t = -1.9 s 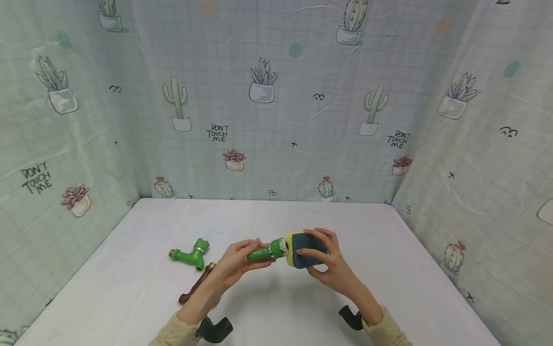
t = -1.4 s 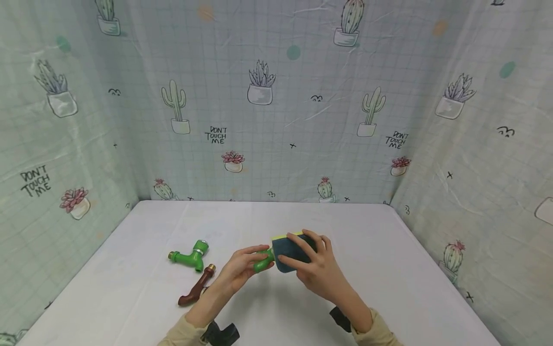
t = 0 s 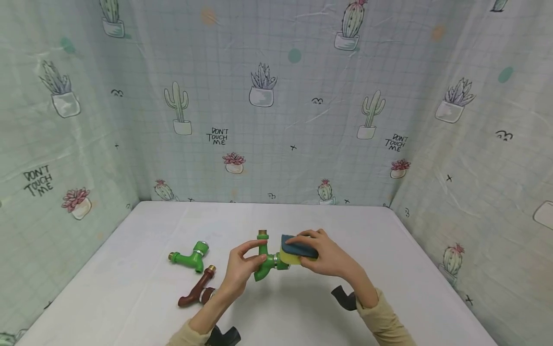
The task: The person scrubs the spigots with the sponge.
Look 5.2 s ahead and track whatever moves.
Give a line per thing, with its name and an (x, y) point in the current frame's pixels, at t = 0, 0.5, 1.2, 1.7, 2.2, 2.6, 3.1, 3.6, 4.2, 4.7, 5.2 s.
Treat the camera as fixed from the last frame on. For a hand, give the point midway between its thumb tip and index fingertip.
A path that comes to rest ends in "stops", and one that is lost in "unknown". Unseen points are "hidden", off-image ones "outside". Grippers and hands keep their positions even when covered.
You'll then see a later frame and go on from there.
green spigot: (267, 259) (269, 260) (271, 268) (269, 260) (268, 258) (263, 260) (264, 259) (265, 254) (274, 248) (276, 237) (289, 236)
blue and yellow sponge: (297, 249) (290, 241) (293, 245) (296, 237) (297, 240) (286, 243) (297, 239) (304, 239) (338, 243) (345, 241) hidden
left hand: (264, 250) (267, 249) (278, 266) (274, 262) (274, 263) (271, 261) (271, 259) (267, 254) (270, 244) (274, 234) (286, 232)
right hand: (292, 251) (283, 244) (286, 253) (287, 243) (290, 245) (279, 249) (287, 242) (297, 244) (330, 245) (339, 241) unknown

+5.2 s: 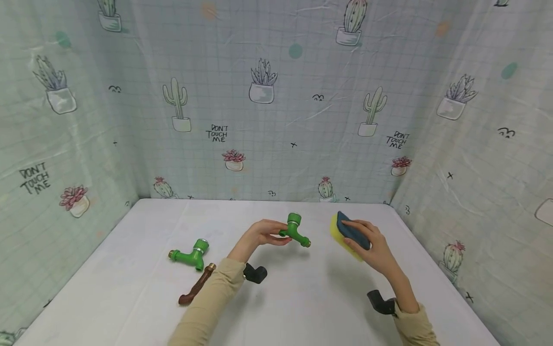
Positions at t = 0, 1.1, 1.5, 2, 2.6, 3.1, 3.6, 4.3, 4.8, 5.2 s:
brown spigot: (198, 285) (198, 285) (198, 285) (198, 285) (198, 285) (201, 286) (207, 285) (220, 280) (268, 256) (272, 263)
blue and yellow sponge: hidden (346, 235) (344, 236) (342, 238) (338, 243) (330, 251) (324, 256) (321, 260) (301, 251) (288, 252)

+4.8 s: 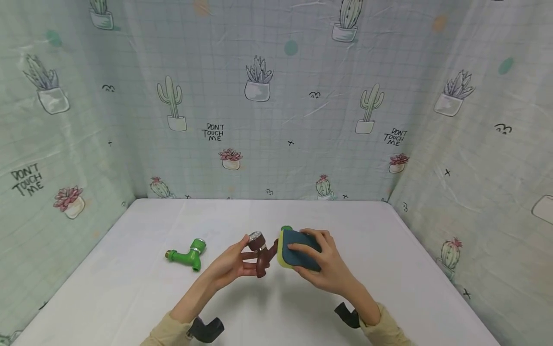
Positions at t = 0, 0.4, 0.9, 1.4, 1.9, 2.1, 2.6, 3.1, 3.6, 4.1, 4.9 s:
brown spigot: (264, 256) (269, 263) (269, 257) (263, 240) (272, 255) (271, 253) (268, 254) (264, 258) (267, 256) (267, 250) (268, 251)
blue and yellow sponge: (298, 250) (285, 251) (296, 249) (282, 261) (299, 238) (306, 232) (297, 244) (290, 246) (305, 223) (301, 237) (304, 238)
left hand: (254, 240) (266, 238) (264, 242) (259, 238) (264, 240) (261, 238) (258, 240) (262, 243) (259, 241) stops
right hand: (289, 259) (274, 260) (286, 256) (274, 270) (289, 243) (292, 243) (289, 255) (278, 254) (291, 233) (291, 245) (290, 249)

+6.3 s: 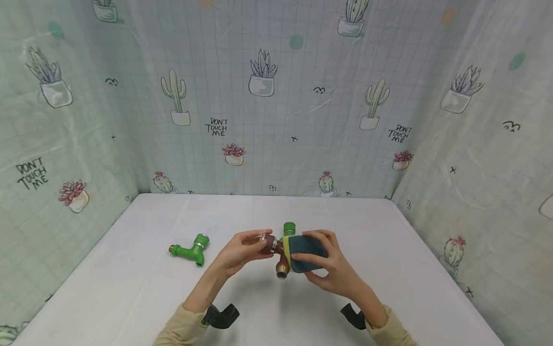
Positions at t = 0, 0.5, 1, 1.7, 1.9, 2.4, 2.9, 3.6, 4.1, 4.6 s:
brown spigot: (279, 251) (276, 251) (284, 250) (278, 244) (281, 245) (271, 248) (273, 250) (274, 250) (274, 245) (270, 243)
blue and yellow sponge: (305, 254) (299, 255) (318, 225) (296, 244) (303, 235) (292, 253) (296, 246) (296, 240) (313, 227) (291, 243)
left hand: (268, 239) (272, 243) (273, 243) (270, 243) (266, 238) (265, 231) (267, 235) (267, 234) (262, 233) (260, 227)
right hand: (298, 264) (287, 263) (302, 236) (286, 253) (291, 243) (286, 266) (286, 257) (287, 247) (301, 235) (285, 251)

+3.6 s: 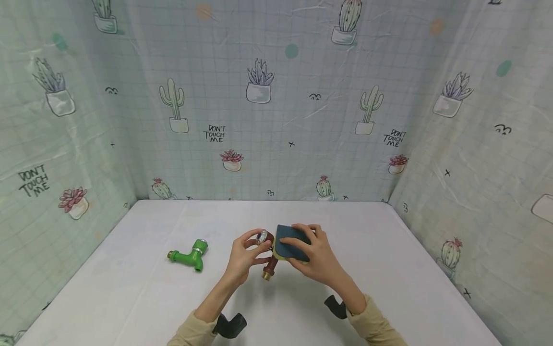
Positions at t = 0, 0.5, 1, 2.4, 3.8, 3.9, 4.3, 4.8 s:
blue and yellow sponge: (293, 244) (310, 231) (288, 247) (301, 237) (302, 229) (300, 227) (295, 230) (301, 232)
right hand: (284, 251) (298, 239) (283, 255) (292, 243) (293, 233) (289, 231) (287, 233) (293, 239)

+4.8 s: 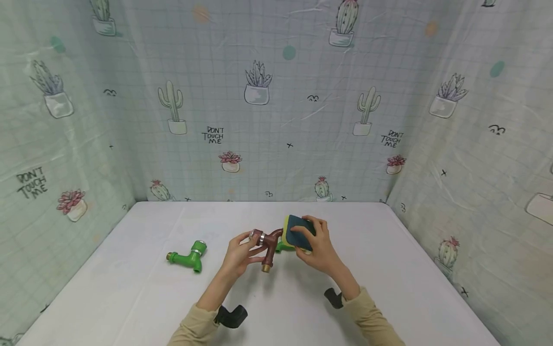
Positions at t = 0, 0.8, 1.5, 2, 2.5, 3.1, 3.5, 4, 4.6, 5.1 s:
brown spigot: (270, 244) (271, 245) (271, 244) (266, 237) (272, 240) (261, 232) (265, 236) (263, 232) (259, 231) (263, 232)
blue and yellow sponge: (299, 233) (295, 238) (296, 235) (290, 253) (296, 238) (294, 246) (301, 237) (300, 231) (292, 247) (297, 236)
right hand: (291, 239) (289, 241) (291, 239) (284, 254) (291, 239) (288, 247) (297, 237) (295, 232) (285, 249) (291, 237)

